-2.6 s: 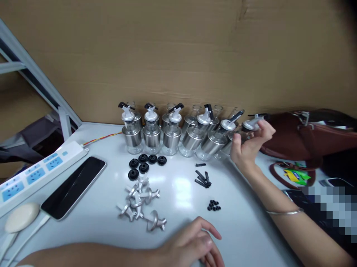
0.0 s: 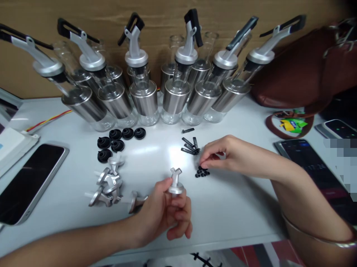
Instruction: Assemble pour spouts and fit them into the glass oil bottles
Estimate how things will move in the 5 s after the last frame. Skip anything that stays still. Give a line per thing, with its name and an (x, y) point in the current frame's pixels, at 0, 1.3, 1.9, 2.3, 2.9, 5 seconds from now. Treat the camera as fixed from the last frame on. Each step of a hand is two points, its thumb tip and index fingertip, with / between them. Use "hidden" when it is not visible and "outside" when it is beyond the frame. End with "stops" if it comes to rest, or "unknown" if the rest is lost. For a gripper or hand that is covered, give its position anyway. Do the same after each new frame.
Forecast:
silver pour spout body: (176, 184) (175, 181) (176, 184) (178, 186) (179, 189) (203, 162)
tiny black spout cap: (200, 168) (185, 167) (179, 170) (182, 172) (187, 174) hidden
right hand: (201, 165)/(201, 171) (182, 169)/(188, 172) (177, 168)/(181, 175) (177, 168)/(178, 176) (183, 173)/(174, 178) (204, 142)/(203, 157)

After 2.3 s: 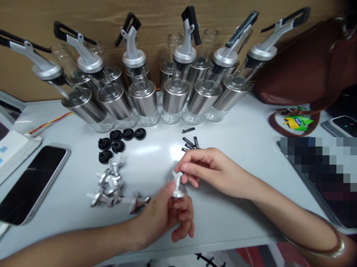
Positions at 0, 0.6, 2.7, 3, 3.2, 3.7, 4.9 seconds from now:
silver pour spout body: (178, 187) (180, 189) (203, 162) (202, 158) (191, 158) (187, 173) (186, 174)
black ribbed rubber stopper: (105, 156) (105, 156) hidden (105, 151) (129, 150) (168, 175) (173, 174)
right hand: (177, 169)/(179, 177) (183, 174)/(175, 179) (204, 142)/(203, 158) (203, 139)/(203, 152) (196, 147)/(194, 152) (195, 167)/(194, 171) (189, 168)/(188, 174)

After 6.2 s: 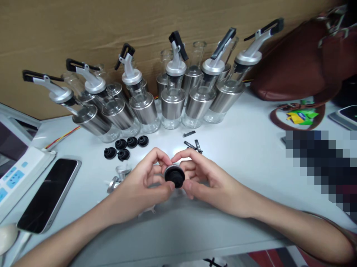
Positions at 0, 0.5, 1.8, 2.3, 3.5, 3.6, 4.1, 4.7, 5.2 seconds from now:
silver pour spout body: (175, 168) (179, 181) (177, 170) (183, 168) (183, 180) (184, 179) (180, 181) (179, 189) (175, 186)
tiny black spout cap: hidden hidden hidden (175, 150) (179, 165) (179, 165) (176, 167) (179, 172) (175, 169)
black ribbed rubber stopper: (175, 177) (177, 189) (178, 179) (184, 183) (179, 192) (180, 192) (176, 196) (172, 202) (168, 197)
thin black spout lever: (197, 145) (197, 145) (197, 145) (197, 145) (198, 145) (198, 145) (202, 134) (193, 174) (190, 196)
left hand: (177, 184)/(168, 169) (171, 201)/(158, 190) (174, 188)/(167, 181) (182, 187)/(181, 169) (176, 198)/(190, 186) (176, 199)/(192, 187) (178, 202)/(187, 190) (182, 203)/(184, 200) (185, 198)/(179, 194)

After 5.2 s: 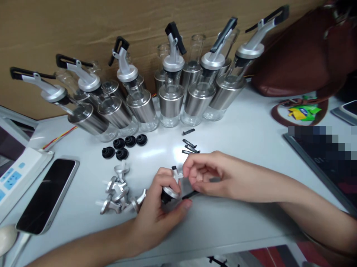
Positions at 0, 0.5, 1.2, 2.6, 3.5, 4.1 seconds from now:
silver pour spout body: (174, 185) (175, 196) (172, 197) (172, 196) (170, 192) (171, 200)
tiny black spout cap: (174, 168) (182, 177) (181, 179) (181, 180) (181, 179) (182, 185)
black ribbed rubber stopper: (167, 197) (166, 202) (163, 203) (162, 202) (159, 197) (159, 204)
thin black spout lever: (190, 195) (189, 187) (186, 193) (184, 190) (182, 188) (187, 195)
left hand: (184, 198)/(178, 194) (186, 198)/(179, 207) (196, 210)/(177, 209) (186, 202)/(173, 189) (189, 198)/(173, 185) (195, 216)/(172, 193)
right hand: (199, 189)/(189, 181) (191, 190)/(189, 179) (187, 194)/(185, 180) (186, 190)/(186, 183) (186, 190)/(182, 184) (186, 193)/(182, 186)

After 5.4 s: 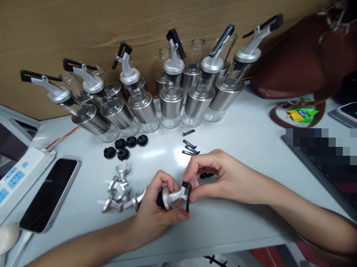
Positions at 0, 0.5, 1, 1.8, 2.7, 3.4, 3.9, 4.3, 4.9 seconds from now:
silver pour spout body: (172, 197) (173, 200) (172, 199) (171, 196) (178, 201) (195, 169) (222, 151) (220, 151) (230, 150)
tiny black spout cap: (184, 185) (186, 187) (185, 186) (181, 182) (192, 191) (201, 147) hidden hidden hidden
black ribbed rubber stopper: (161, 200) (162, 203) (161, 201) (161, 200) (166, 202) (185, 178) (226, 166) (224, 164) (240, 163)
thin black spout lever: (189, 197) (190, 200) (189, 198) (184, 192) (193, 202) (210, 157) (215, 130) (209, 131) (217, 134)
left hand: (191, 214)/(170, 194) (193, 216)/(169, 196) (191, 217)/(169, 196) (195, 207)/(168, 195) (202, 229)/(177, 185) (176, 200)/(187, 197) (178, 200)/(188, 199) (204, 254)/(211, 226) outside
right hand: (186, 203)/(191, 187) (188, 204)/(190, 189) (187, 201)/(188, 187) (182, 195)/(188, 190) (189, 209)/(185, 198) (207, 166)/(194, 163) (220, 123)/(217, 154) (220, 128)/(203, 149) (228, 125)/(203, 128)

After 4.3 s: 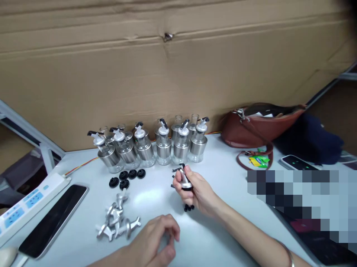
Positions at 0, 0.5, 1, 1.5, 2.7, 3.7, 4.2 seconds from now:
silver pour spout body: (185, 180) (192, 181) (199, 178) (196, 172) (171, 181) (177, 172) (172, 174)
black ribbed rubber stopper: (187, 189) (198, 189) (202, 189) (193, 182) (170, 190) (176, 179) (172, 181)
thin black spout lever: (180, 168) (185, 171) (197, 168) (202, 164) (174, 171) (180, 164) (174, 165)
steel-sleeved glass oil bottle: (110, 142) (110, 142) (104, 144) (79, 191) (175, 230) (178, 217) (177, 223)
left hand: (172, 250)/(181, 237) (75, 123)/(75, 121) (93, 126)/(93, 124) (24, 160)/(27, 144) (187, 222)/(164, 185) (195, 245)/(189, 205) (191, 250)/(183, 213)
right hand: (181, 167)/(179, 180) (186, 166)/(180, 166) (194, 159)/(191, 168) (195, 168)/(190, 157) (169, 203)/(163, 176) (173, 200)/(176, 170) (161, 229)/(169, 172)

